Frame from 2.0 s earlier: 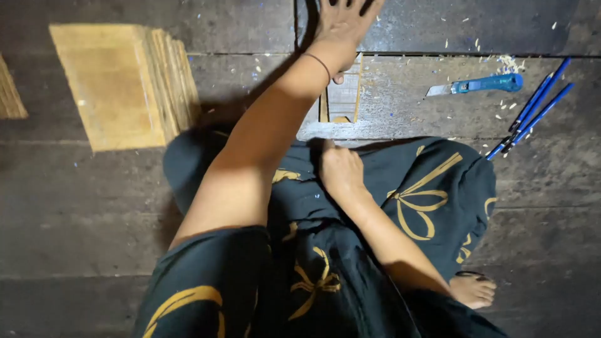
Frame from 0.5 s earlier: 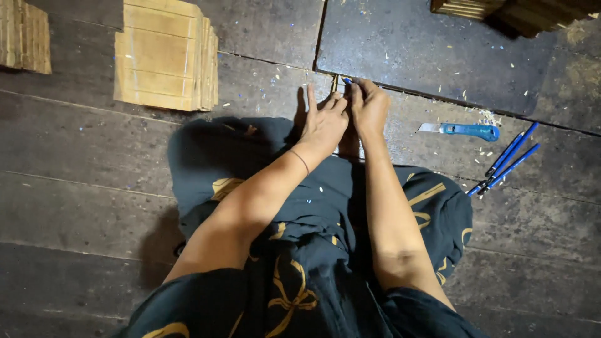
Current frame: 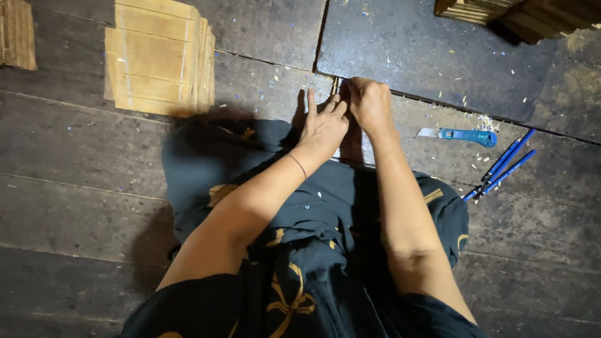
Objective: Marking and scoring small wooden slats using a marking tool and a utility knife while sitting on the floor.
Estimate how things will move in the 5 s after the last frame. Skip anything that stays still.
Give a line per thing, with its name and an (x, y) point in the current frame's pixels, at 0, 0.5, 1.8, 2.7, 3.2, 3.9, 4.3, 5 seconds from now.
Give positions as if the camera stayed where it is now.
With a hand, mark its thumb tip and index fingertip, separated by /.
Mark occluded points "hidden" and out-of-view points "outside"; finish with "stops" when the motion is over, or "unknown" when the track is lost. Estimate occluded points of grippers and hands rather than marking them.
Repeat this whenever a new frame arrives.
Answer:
grey marking template: (352, 131) (352, 131) (352, 131) (352, 131) (352, 131) (352, 131) (352, 131) (361, 122)
blue marking pencil: (346, 82) hidden hidden (341, 144) (341, 144) (342, 144) (342, 142) (378, 136)
left hand: (336, 129)/(343, 122) (339, 135)/(343, 121) (330, 129)/(341, 122) (329, 123)/(345, 116) (329, 121)/(343, 119) (330, 124)/(344, 117) (334, 122)/(346, 115) (333, 118)/(352, 112)
right hand: (350, 87)/(347, 89) (351, 89)/(348, 88) (364, 84)/(372, 89) (345, 153)/(345, 145) (331, 164)/(327, 164) (346, 152)/(343, 143) (346, 148)/(343, 154) (367, 147)/(369, 132)

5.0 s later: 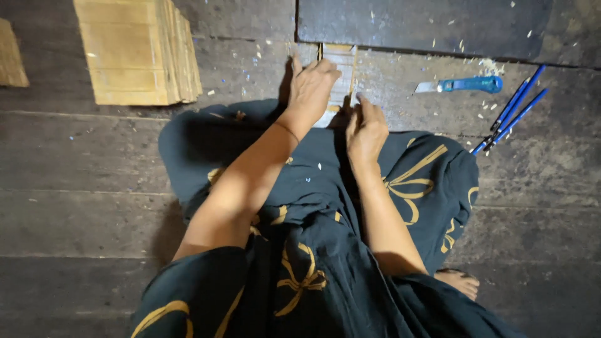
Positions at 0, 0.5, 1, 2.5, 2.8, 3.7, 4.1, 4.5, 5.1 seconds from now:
grey marking template: (341, 80) (376, 82) (400, 81) (389, 83) (389, 87) (387, 89) (400, 82) (417, 63) (415, 69)
blue marking pencil: (370, 98) (395, 91) (417, 91) (409, 89) (411, 92) (408, 92) (411, 89) (415, 82) (411, 84)
grooved yellow-brown wooden slat: (336, 80) (341, 80) (350, 75) (315, 135) (237, 73) (119, 42) (119, 49) stops
left hand: (321, 87)/(339, 77) (341, 98)/(329, 60) (379, 100)/(338, 59) (296, 148)/(308, 119) (268, 116)/(203, 79) (159, 65)/(77, 62) (287, 29)/outside outside (444, 3)/outside
right hand: (358, 110)/(358, 95) (357, 108)/(394, 91) (381, 106)/(411, 93) (374, 102)/(405, 86) (375, 105)/(403, 92) (377, 103)/(403, 88) (377, 107)/(409, 88) (380, 101)/(412, 80) (379, 101)/(409, 81)

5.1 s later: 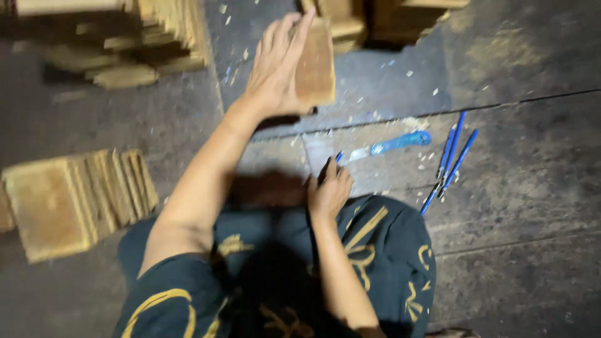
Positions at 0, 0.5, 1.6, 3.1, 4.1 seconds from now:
grey marking template: (320, 155) (322, 154) (325, 152) (256, 171) (256, 169)
blue marking pencil: (338, 158) (338, 159) (340, 157) (272, 173) (268, 171)
grooved yellow-brown wooden slat: (314, 64) (259, 168) (259, 170) (253, 170) (254, 168)
left hand: (319, 105)/(309, 12) (253, 210)/(246, 143) (254, 201)/(253, 159) (237, 183)/(234, 164) (244, 182)/(238, 157)
right hand: (314, 177)/(335, 156) (314, 181)/(333, 160) (319, 174)/(336, 157) (267, 196)/(268, 177) (261, 191)/(265, 174)

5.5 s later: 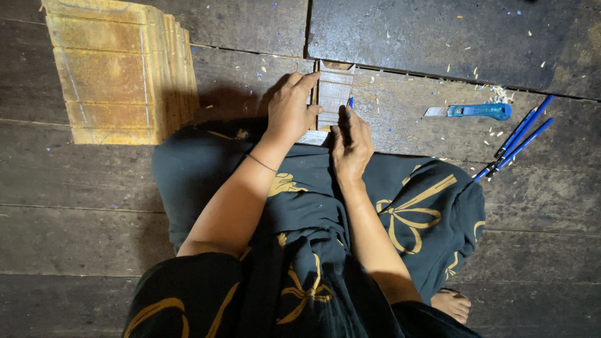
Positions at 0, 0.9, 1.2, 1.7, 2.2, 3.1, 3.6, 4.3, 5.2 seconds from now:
blue marking pencil: (350, 103) (363, 100) (360, 80) (363, 84) (366, 88) (343, 144) hidden hidden hidden
left hand: (318, 109)/(319, 76) (328, 128)/(336, 95) (328, 128)/(337, 94) (328, 122)/(339, 91) (330, 126)/(339, 94) (331, 107)/(337, 92) (336, 87)/outside (338, 81)/outside (338, 72)/outside
right hand: (335, 125)/(349, 107) (369, 112)/(372, 100) (363, 90)/(366, 77) (370, 121)/(365, 120) (370, 100)/(367, 90) (348, 163)/(348, 146) (319, 114)/(319, 96) (318, 96)/(314, 97) (320, 94)/(316, 85)

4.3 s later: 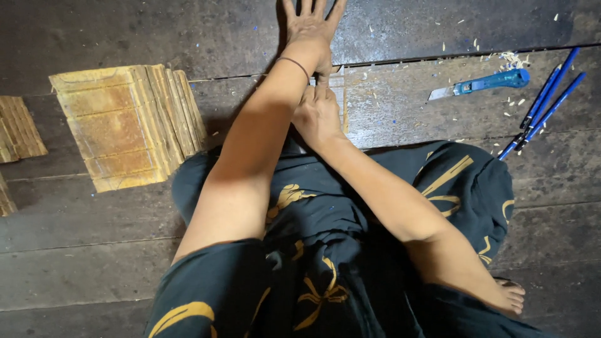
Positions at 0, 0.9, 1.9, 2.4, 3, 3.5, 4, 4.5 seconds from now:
blue marking pencil: hidden hidden (323, 72) (349, 92) (348, 96) (341, 89) (318, 64) (309, 61)
left hand: (324, 84)/outside (321, 76)/outside (320, 86)/(273, 18) (322, 85)/(280, 17) (324, 87)/(274, 12) (319, 83)/(274, 8) (321, 85)/(275, 8) (303, 85)/(278, 5)
right hand: (309, 102)/(305, 104) (310, 101)/(304, 93) (333, 74)/(330, 71) (340, 116)/(347, 95) (316, 127)/(346, 101) (331, 113)/(342, 95) (327, 68)/(325, 65) (322, 63)/(311, 57)

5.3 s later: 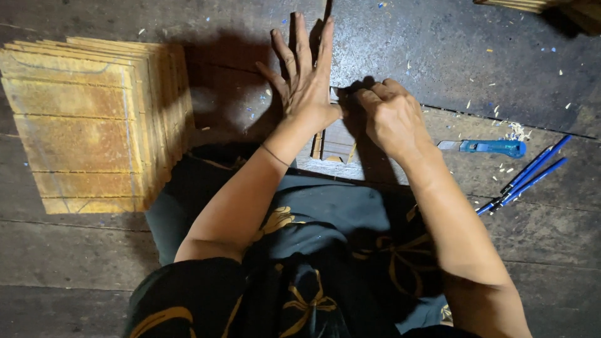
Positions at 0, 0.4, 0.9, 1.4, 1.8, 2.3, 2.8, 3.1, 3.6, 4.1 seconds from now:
blue marking pencil: hidden hidden hidden (360, 137) (336, 167) (311, 177) (331, 165) (332, 163) (337, 163) (363, 154)
left hand: (332, 114)/(330, 21) (336, 114)/(330, 22) (321, 115)/(330, 24) (337, 116)/(326, 24) (338, 113)/(323, 34) (340, 114)/(326, 36) (343, 116)/(326, 44) (344, 115)/(329, 43) (344, 116)/(331, 48) (342, 111)/(329, 37)
right hand: (367, 106)/(361, 97) (379, 108)/(370, 99) (383, 110)/(375, 109) (367, 146)/(367, 138) (340, 177)/(341, 169) (322, 192)/(317, 179) (338, 174)/(338, 167) (338, 174)/(337, 167) (340, 175)/(342, 165) (352, 170)/(361, 155)

